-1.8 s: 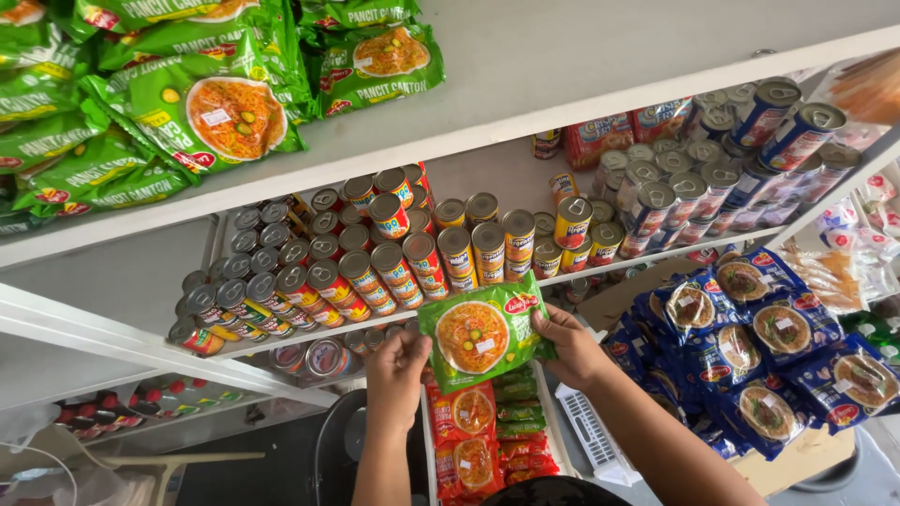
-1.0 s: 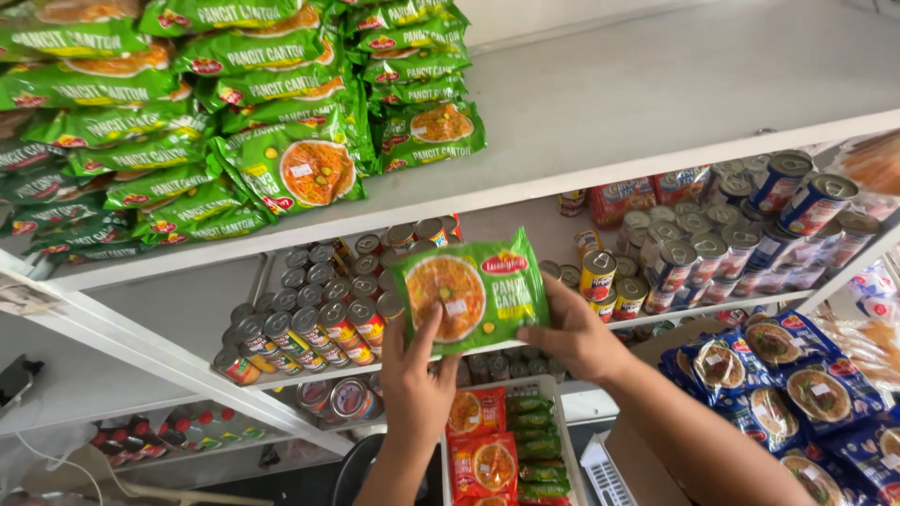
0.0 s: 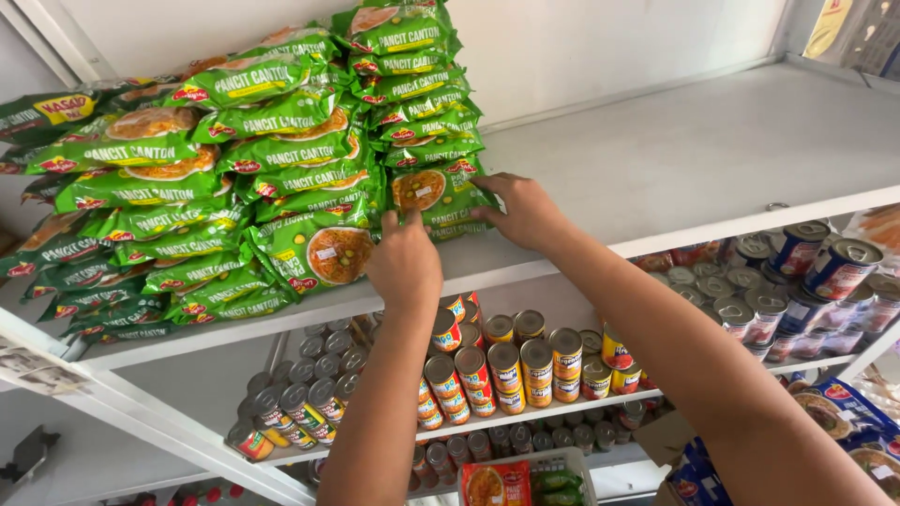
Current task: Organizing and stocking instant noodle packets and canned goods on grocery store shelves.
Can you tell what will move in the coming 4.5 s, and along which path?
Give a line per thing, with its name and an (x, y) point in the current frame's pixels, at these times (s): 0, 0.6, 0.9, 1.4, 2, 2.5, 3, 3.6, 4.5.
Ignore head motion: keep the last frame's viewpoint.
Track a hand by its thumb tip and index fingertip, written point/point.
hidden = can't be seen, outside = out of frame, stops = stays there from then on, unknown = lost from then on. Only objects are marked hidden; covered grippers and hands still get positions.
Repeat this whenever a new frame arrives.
green Pancit Canton noodle packet: hidden hidden hidden outside outside outside (555, 465) (533, 467) (518, 437)
left hand: (422, 227)/(414, 218) (420, 220)/(403, 201) (413, 279)/(407, 275) (501, 482)/(501, 473) outside outside outside (481, 451)/(483, 456) (456, 419)/(454, 416)
right hand: (473, 214)/(474, 180) (473, 190)/(490, 153) (503, 243)/(514, 218) (570, 476)/(567, 454) outside outside (580, 467)/(563, 462) (581, 446)/(550, 446) (574, 413)/(541, 420)

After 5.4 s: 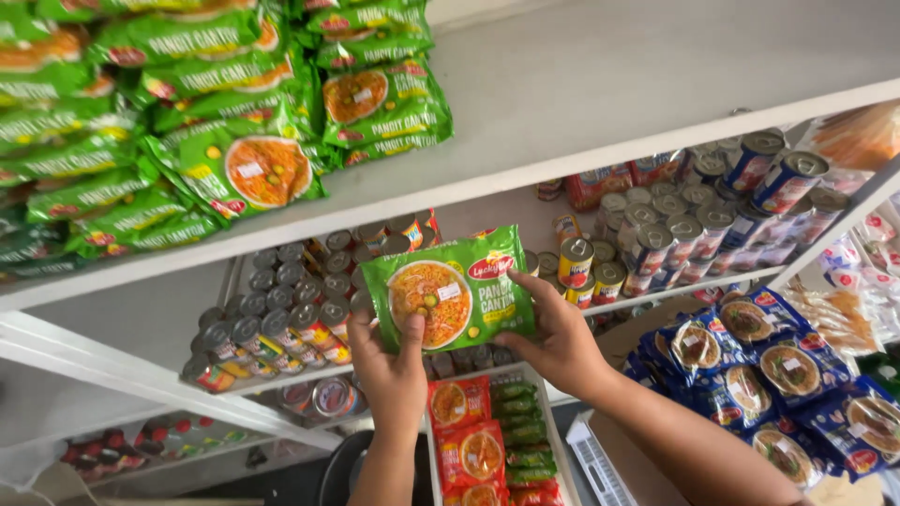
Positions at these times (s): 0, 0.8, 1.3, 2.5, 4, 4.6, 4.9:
green Pancit Canton noodle packet: (449, 292) (391, 64) (391, 70) hidden hidden hidden hidden
green Pancit Canton noodle packet: hidden hidden hidden (524, 438) (533, 453) (484, 404) (483, 407)
left hand: (417, 317)/(388, 299) (396, 124)/(363, 84) (387, 128)/(352, 96) (498, 459)/(491, 464) (545, 487)/(542, 468) (440, 407)/(444, 405) (437, 401)/(435, 404)
right hand: (501, 342)/(510, 274) (435, 109)/(434, 62) (426, 123)/(434, 68) (545, 430)/(544, 426) (553, 431)/(539, 465) (518, 410)/(499, 398) (526, 397)/(510, 391)

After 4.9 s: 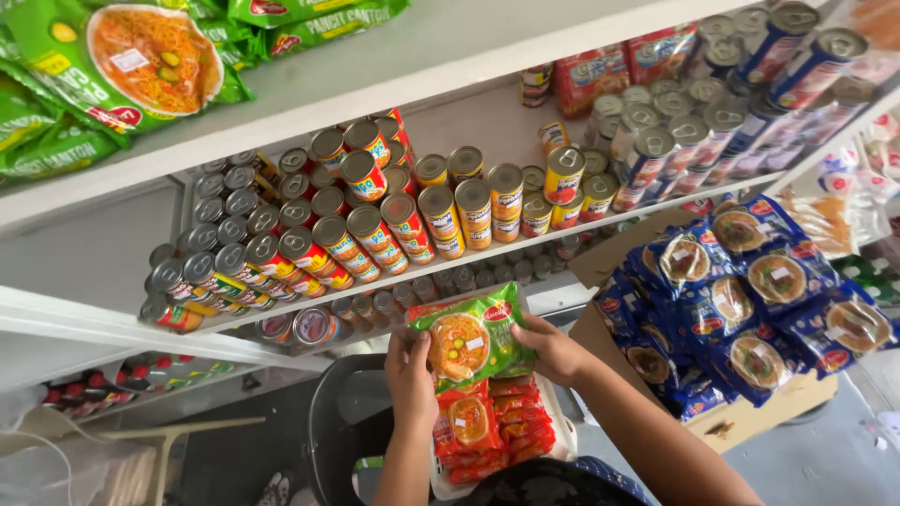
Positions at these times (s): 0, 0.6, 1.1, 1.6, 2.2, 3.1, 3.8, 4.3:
green Pancit Canton noodle packet: (471, 337) (487, 333) (480, 318) (474, 304) (404, 176) outside outside outside
left hand: (422, 335)/(421, 338) (422, 311)/(419, 322) (417, 302)/(417, 307) (429, 328)/(426, 325) (394, 265)/(327, 221) outside outside (309, 87)/outside
right hand: (515, 324)/(499, 318) (546, 301)/(514, 309) (544, 285)/(512, 294) (544, 270)/(504, 272) (471, 215)/(502, 114) outside (344, 5)/outside outside

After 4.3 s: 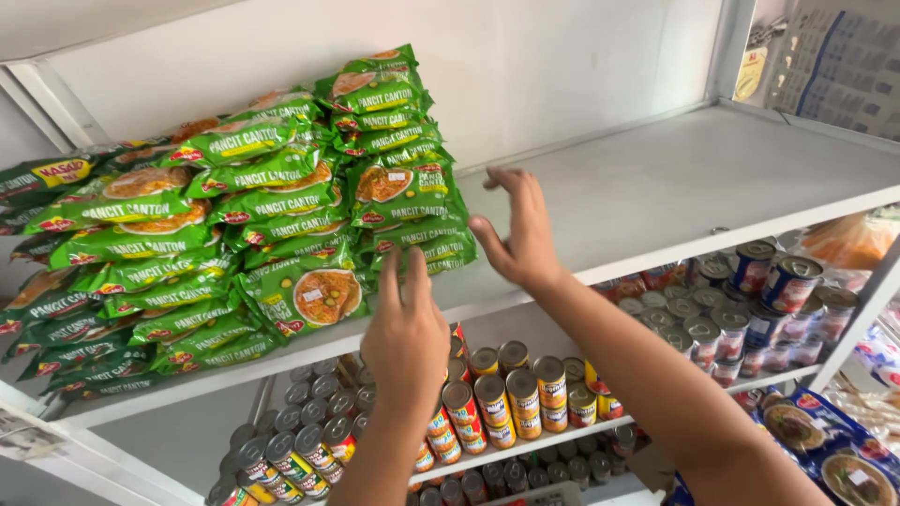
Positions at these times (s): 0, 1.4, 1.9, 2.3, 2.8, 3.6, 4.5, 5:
green Pancit Canton noodle packet: hidden outside outside outside outside (533, 494) (516, 472) (516, 454)
left hand: (421, 293)/(413, 246) outside outside outside (502, 487)/(503, 488) (485, 448)/(475, 437) (465, 462)/(477, 466) (482, 466)/(456, 439)
right hand: (468, 219)/(494, 167) outside outside outside (589, 478)/(560, 483) (556, 494)/(539, 489) (566, 442)/(550, 453) (573, 429)/(555, 437)

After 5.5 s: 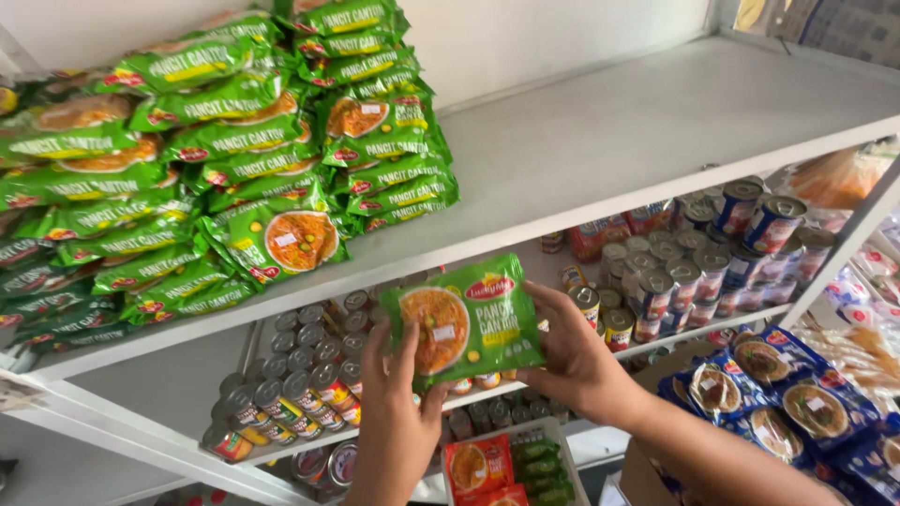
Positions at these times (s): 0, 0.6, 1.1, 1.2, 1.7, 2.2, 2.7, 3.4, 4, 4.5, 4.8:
green Pancit Canton noodle packet: (461, 322) (377, 92) (387, 107) stops
green Pancit Canton noodle packet: hidden hidden hidden hidden hidden hidden (545, 472) (542, 491) (540, 436) (515, 448) (500, 446)
left hand: (452, 385)/(413, 321) (362, 138)/(344, 95) (346, 146)/(335, 110) (348, 152)/(333, 101) (358, 200)/(348, 131) (507, 457)/(507, 443) outside outside (557, 489)/(553, 474) (469, 438)/(480, 451) (451, 435)/(458, 437)
right hand: (524, 377)/(523, 279) (418, 121)/(405, 77) (405, 134)/(403, 90) (405, 141)/(409, 84) (458, 155)/(470, 105) (532, 451)/(530, 441) outside outside (569, 432)/(559, 430) (543, 438)/(525, 408) (540, 425)/(539, 430)

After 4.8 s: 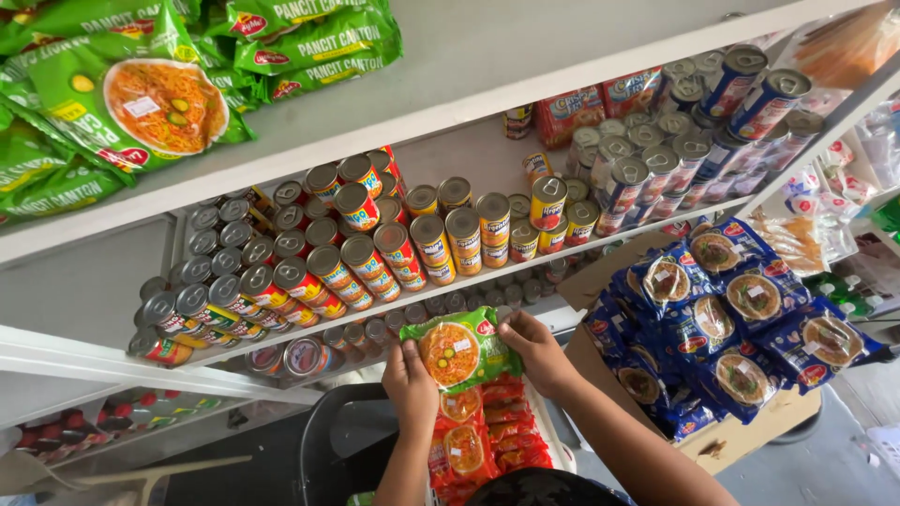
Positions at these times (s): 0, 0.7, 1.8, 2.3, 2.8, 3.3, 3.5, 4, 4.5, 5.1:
green Pancit Canton noodle packet: (461, 350) (460, 343) (427, 215) outside outside outside outside hidden hidden hidden
left hand: (409, 341)/(416, 341) (402, 335)/(410, 339) (412, 296)/(378, 235) outside outside outside (316, 135)/(255, 40) (471, 349)/(470, 339) (503, 382)/(500, 380) (500, 382)/(492, 377)
right hand: (503, 325)/(500, 329) (507, 320)/(497, 312) (509, 250)/(506, 210) outside outside outside (427, 74)/outside (510, 340)/(509, 322) (516, 417)/(508, 403) (517, 415)/(512, 408)

